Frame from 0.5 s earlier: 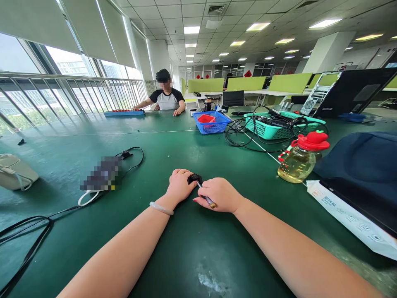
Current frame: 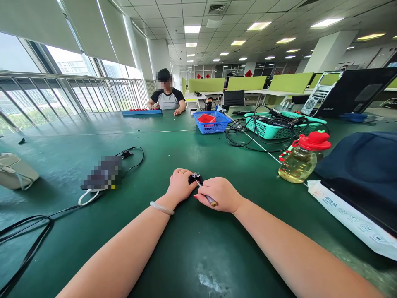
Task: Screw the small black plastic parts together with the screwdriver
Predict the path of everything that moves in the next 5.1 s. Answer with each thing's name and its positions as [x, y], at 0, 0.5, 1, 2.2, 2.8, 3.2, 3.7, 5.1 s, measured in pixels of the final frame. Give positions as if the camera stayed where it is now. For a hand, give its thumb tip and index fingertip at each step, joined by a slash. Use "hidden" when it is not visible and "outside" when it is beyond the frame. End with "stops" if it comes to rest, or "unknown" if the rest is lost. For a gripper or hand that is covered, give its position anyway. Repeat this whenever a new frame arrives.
small screwdriver: [207, 195] [207, 195] [208, 195] [209, 194] [211, 187] [219, 169] [219, 174] [214, 182]
small black plastic insert: [196, 175] [196, 176] [197, 175] [197, 175] [196, 173] [200, 166] stops
left hand: [197, 181]/[195, 177] [196, 181]/[195, 177] [197, 182]/[195, 177] [196, 181]/[195, 177] [198, 182]/[195, 177] [199, 185]/[196, 176] [200, 186]/[199, 178] [205, 189]/[204, 178]
right hand: [197, 194]/[204, 198] [196, 194]/[203, 197] [198, 192]/[206, 198] [200, 190]/[207, 197] [203, 184]/[207, 192] [216, 163]/[212, 172] [213, 165]/[211, 179] [204, 177]/[207, 192]

